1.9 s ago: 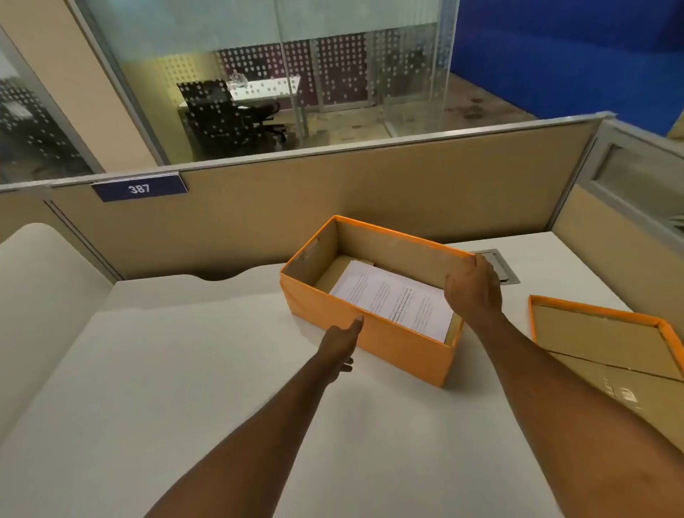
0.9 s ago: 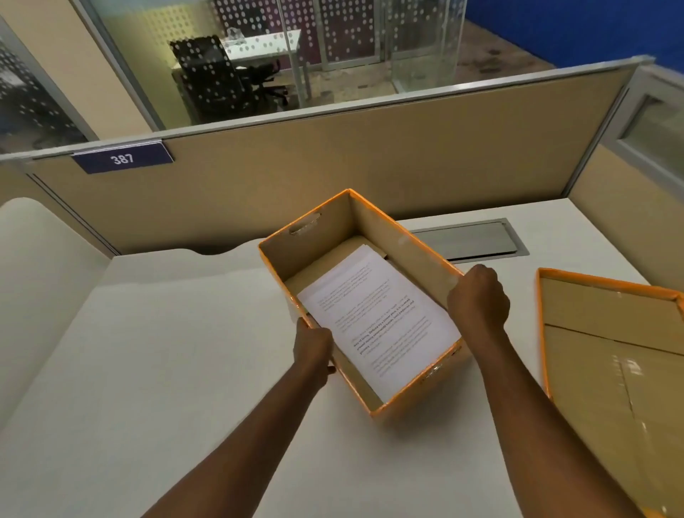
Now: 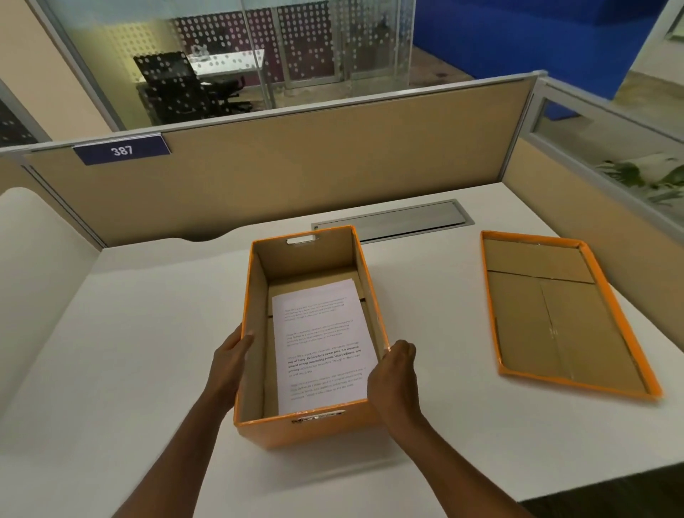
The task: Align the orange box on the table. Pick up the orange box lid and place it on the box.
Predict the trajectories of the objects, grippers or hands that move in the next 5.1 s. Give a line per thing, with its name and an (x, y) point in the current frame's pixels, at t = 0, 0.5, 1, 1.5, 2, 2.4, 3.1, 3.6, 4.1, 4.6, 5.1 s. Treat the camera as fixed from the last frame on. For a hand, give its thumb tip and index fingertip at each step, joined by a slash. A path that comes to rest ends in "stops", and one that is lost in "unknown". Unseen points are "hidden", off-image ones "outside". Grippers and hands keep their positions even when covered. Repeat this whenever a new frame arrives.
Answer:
orange cardboard box: (312, 336) (312, 333) (312, 335) (306, 319) stops
orange box lid: (558, 310) (558, 310) (558, 310) (558, 310) (558, 310) (545, 312) (506, 294) (449, 219) (398, 227) (322, 256) (313, 270)
left hand: (251, 329)/(254, 318) (248, 329)/(258, 349) (272, 312)/(254, 320) (472, 321)/(457, 322) (508, 337)/(479, 334) (516, 332)/(488, 334) (486, 315)/(466, 338) (537, 230)/(509, 243) (386, 217)/(373, 209) (265, 244)/(252, 253) (243, 264)/(238, 276)
right hand: (386, 361)/(385, 354) (377, 351)/(384, 342) (394, 336)/(401, 336) (504, 333)/(509, 335) (595, 334)/(618, 334) (609, 347)/(630, 352) (588, 308)/(585, 305) (497, 273)/(502, 262) (503, 262)/(520, 264) (398, 250)/(407, 262) (369, 255)/(390, 268)

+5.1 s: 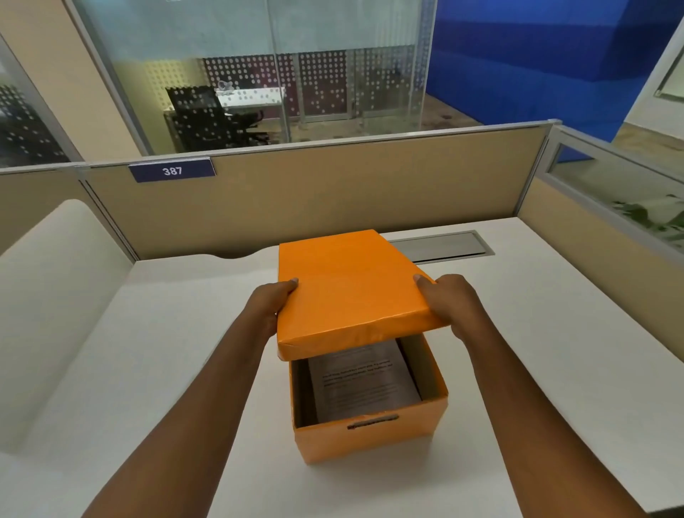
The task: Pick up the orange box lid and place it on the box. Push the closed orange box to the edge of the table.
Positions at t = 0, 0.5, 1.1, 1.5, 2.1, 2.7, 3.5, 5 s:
orange cardboard box: (363, 390) (363, 390) (363, 390) (363, 390) (363, 390) (375, 451) (379, 447) (143, 351)
orange box lid: (351, 288) (355, 316) (356, 330) (357, 332) (355, 335) (357, 335) (357, 333) (140, 265)
left hand: (298, 278)/(288, 289) (301, 303)/(292, 311) (306, 330)/(292, 331) (307, 351)/(309, 373) (291, 376)/(305, 389) (300, 367)/(272, 349) (303, 347)/(296, 337) (88, 301)/(87, 285)
right hand: (417, 275)/(433, 288) (426, 315)/(443, 319) (430, 346)/(436, 352) (432, 352)/(435, 357) (432, 363)/(438, 351) (420, 348)/(433, 335) (396, 338)/(415, 311) (188, 280)/(210, 275)

